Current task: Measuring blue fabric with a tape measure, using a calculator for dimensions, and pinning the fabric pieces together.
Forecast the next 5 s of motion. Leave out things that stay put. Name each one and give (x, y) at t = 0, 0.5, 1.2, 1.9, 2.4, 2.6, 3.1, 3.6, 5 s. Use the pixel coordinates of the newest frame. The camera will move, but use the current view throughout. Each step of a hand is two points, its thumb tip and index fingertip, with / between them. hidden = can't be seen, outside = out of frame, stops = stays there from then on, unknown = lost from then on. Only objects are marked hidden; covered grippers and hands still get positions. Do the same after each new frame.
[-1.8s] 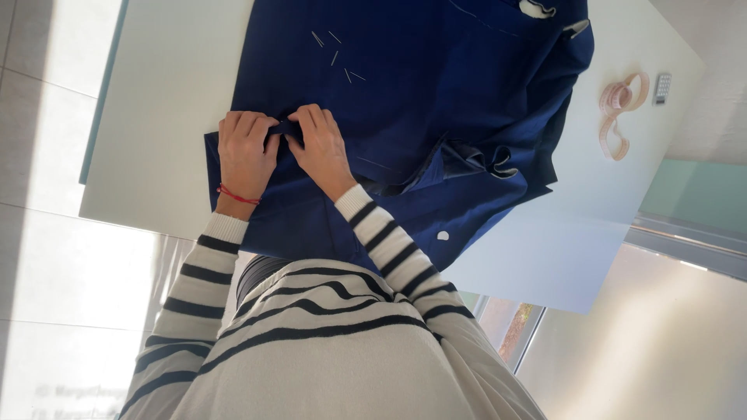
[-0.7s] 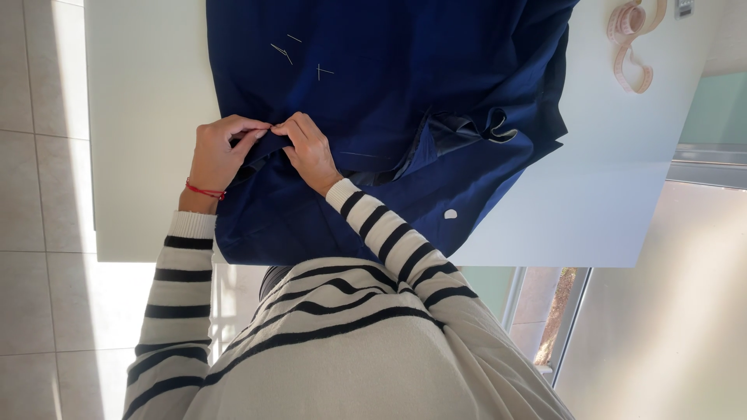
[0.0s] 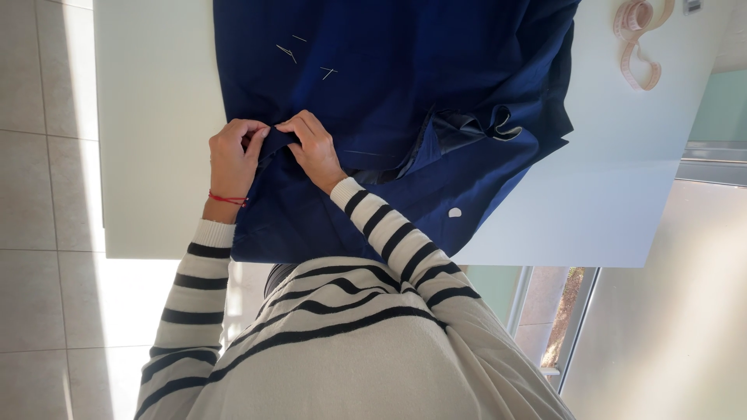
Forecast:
white tailor's chalk: (455, 212) (455, 212) (455, 212) (455, 212) (455, 212) (455, 212) (477, 209) (463, 152) (474, 172)
left hand: (265, 126)/(265, 130) (267, 124)/(272, 124) (268, 119)/(260, 122) (290, 48)/(280, 64) (339, 108)/(325, 65) (377, 131)/(380, 99) (444, 186)/(453, 168) (417, 164)/(431, 136) (413, 190)/(425, 168)
right hand: (285, 136)/(279, 128) (288, 134)/(283, 125) (281, 138)/(280, 128) (278, 161)/(287, 142) (463, 198)/(468, 191) (468, 218)/(476, 203) (479, 208)/(486, 208) (464, 153)/(470, 153) (480, 172)/(478, 168)

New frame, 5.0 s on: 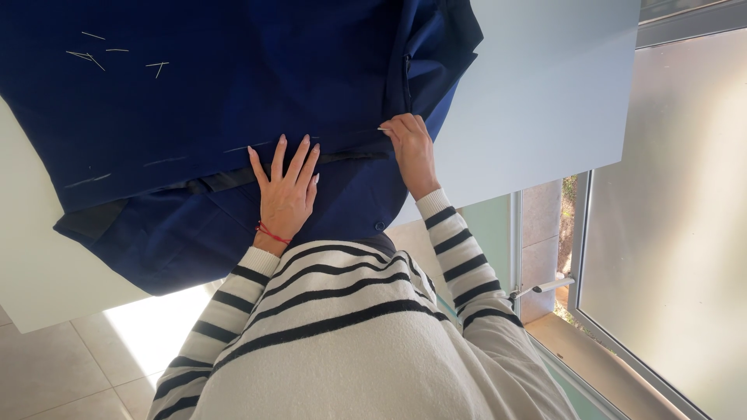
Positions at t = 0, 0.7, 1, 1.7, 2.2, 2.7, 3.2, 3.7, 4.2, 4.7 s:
navy blue fabric garment: (251, 117) (241, 114) (211, 84) stops
white tailor's chalk: (383, 128) (421, 123) (339, 180) stops
bunch of sewing pins: (111, 56) (111, 56) (111, 56) (128, 74) (131, 65) (128, 86) (160, 101) (205, 104) (230, 108) (253, 115)
left hand: (316, 172)/(319, 144) (315, 175)/(319, 147) (205, 113)/(191, 90) (116, 81)/(94, 33) (150, 84)/(84, 44) (136, 89)/(128, 88) (150, 97)/(145, 100) (127, 88)/(105, 83) (155, 88)/(139, 86) (168, 83)/(157, 82)
right hand: (385, 127)/(383, 124) (422, 125)/(421, 121) (335, 182)/(334, 174) (152, 98)/(118, 41) (160, 53)/(125, 26) (142, 43)/(144, 42) (182, 98)/(160, 81) (206, 93)/(183, 70) (224, 98)/(206, 71) (238, 108)/(227, 79)

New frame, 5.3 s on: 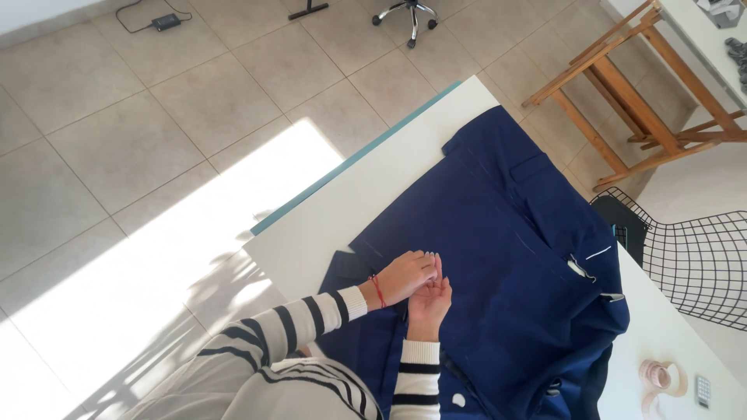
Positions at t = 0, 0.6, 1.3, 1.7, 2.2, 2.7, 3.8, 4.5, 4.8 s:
bunch of sewing pins: (432, 289) (354, 265) (204, 101) outside outside outside hidden hidden hidden
pink heart-shaped pin container: hidden hidden hidden outside outside outside (176, 218) outside outside
left hand: (437, 280)/(428, 279) (272, 288)/(269, 278) (35, 8)/outside outside outside outside (145, 199)/(183, 196) outside outside
right hand: (445, 275)/(439, 258) (363, 259)/(359, 242) (210, 88)/(210, 85) outside outside outside (140, 168)/(169, 179) outside outside

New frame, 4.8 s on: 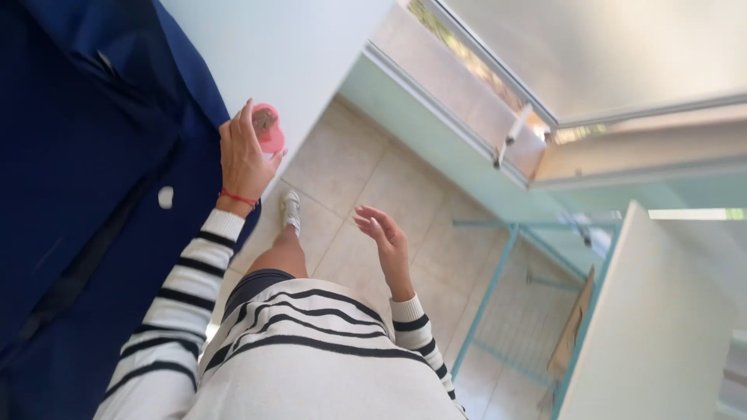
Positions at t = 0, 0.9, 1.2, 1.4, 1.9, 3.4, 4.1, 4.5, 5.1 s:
navy blue fabric garment: (88, 187) (88, 187) (88, 187) (88, 187) (88, 187) (32, 134) (36, 160) (32, 177) (81, 191)
white tailor's chalk: (166, 197) (166, 197) (166, 197) (161, 177) (178, 154) hidden hidden hidden hidden
pink heart-shaped pin container: (265, 127) outside stops
left hand: (283, 153)/(251, 100) outside (165, 202)/(141, 193) (73, 289)/(30, 289) outside outside (6, 306)/(10, 278) (68, 314)/(60, 280) outside
right hand: (373, 220)/(363, 206) outside (181, 15)/(168, 16) (157, 184)/(130, 173) (141, 160)/(136, 160) (220, 126)/(222, 124) (243, 18)/(243, 13) (129, 59)/(142, 53) outside

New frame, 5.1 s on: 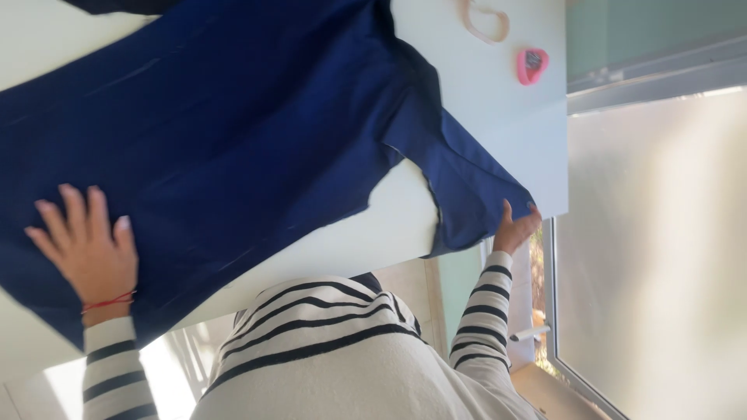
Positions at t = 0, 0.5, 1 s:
navy blue fabric garment: (233, 157) (240, 146) (244, 139)
left hand: (126, 222)/(95, 191) (198, 221)/(153, 196) (196, 209)/(151, 182)
right hand: (508, 200)/(533, 203) (509, 219)/(481, 216) (532, 262)/(530, 254)

